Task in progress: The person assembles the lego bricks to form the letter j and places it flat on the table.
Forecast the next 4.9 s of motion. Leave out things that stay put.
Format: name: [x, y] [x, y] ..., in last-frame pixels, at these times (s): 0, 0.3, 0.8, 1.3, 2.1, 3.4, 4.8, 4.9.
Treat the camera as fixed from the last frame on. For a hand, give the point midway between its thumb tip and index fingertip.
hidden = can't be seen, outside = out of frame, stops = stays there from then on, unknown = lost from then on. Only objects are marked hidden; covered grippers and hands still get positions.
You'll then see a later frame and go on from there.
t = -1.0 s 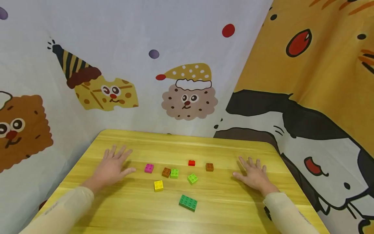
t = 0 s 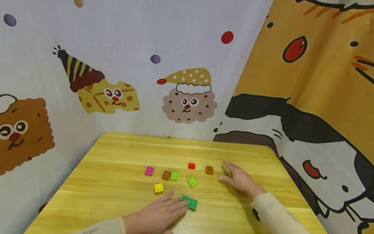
long dark green brick: [189, 202] [188, 196] [187, 185] [187, 185] [187, 185] hidden [186, 185] [185, 185]
brown square brick: [209, 170] [209, 170] [209, 170] [209, 171] [198, 182] [195, 183] stops
left hand: [183, 224] [185, 217] [186, 202] stops
right hand: [223, 170] [217, 168] [210, 170] [209, 172] [198, 182] [191, 185] [191, 189] [191, 189]

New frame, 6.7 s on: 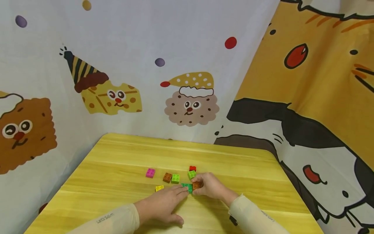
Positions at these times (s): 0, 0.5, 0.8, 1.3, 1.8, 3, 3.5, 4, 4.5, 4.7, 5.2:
yellow square brick: [160, 189] [157, 190] [155, 191] [152, 192] [164, 189] [182, 187] stops
lime green square brick: [192, 174] [192, 174] [192, 174] [192, 174] [192, 174] [192, 174] [192, 174] [192, 177] [200, 174] stops
left hand: [187, 207] [178, 205] [167, 205] [155, 196] [167, 191] [186, 192] stops
right hand: [193, 190] [193, 190] [193, 190] [193, 190] [195, 184] [193, 186] [193, 180] [192, 181] [201, 178] [205, 180] [204, 177]

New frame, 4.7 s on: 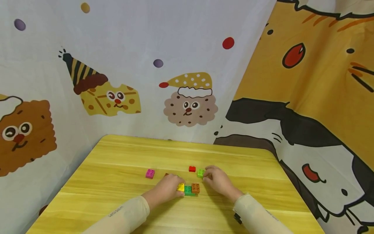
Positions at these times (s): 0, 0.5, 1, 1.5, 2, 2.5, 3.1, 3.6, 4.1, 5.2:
lime green square brick: [201, 173] [201, 173] [200, 174] [199, 178] [197, 184] [197, 185] stops
right hand: [204, 179] [203, 177] [203, 176] [202, 178] [199, 183] [199, 179] [196, 178] [195, 180] [195, 181] [193, 184]

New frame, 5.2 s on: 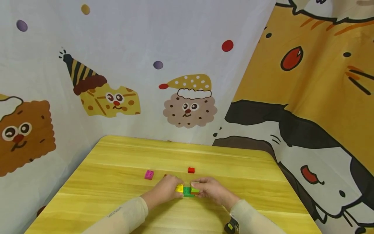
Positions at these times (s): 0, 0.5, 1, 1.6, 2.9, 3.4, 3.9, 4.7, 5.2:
small red brick: [191, 170] [191, 170] [191, 170] [191, 170] [191, 170] [191, 170] [191, 170] [192, 172] [197, 177]
right hand: [192, 185] [193, 185] [192, 185] [193, 185] [193, 185] [200, 171] [195, 172] [195, 174] [198, 177]

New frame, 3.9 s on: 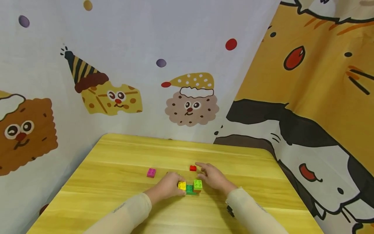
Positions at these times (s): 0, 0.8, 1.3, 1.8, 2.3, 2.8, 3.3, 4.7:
small red brick: [193, 168] [194, 170] [199, 176] [199, 175] [201, 175] hidden hidden [199, 166]
right hand: [197, 170] [197, 173] [200, 175] [197, 177] [199, 178] [187, 163] [180, 178] [205, 177]

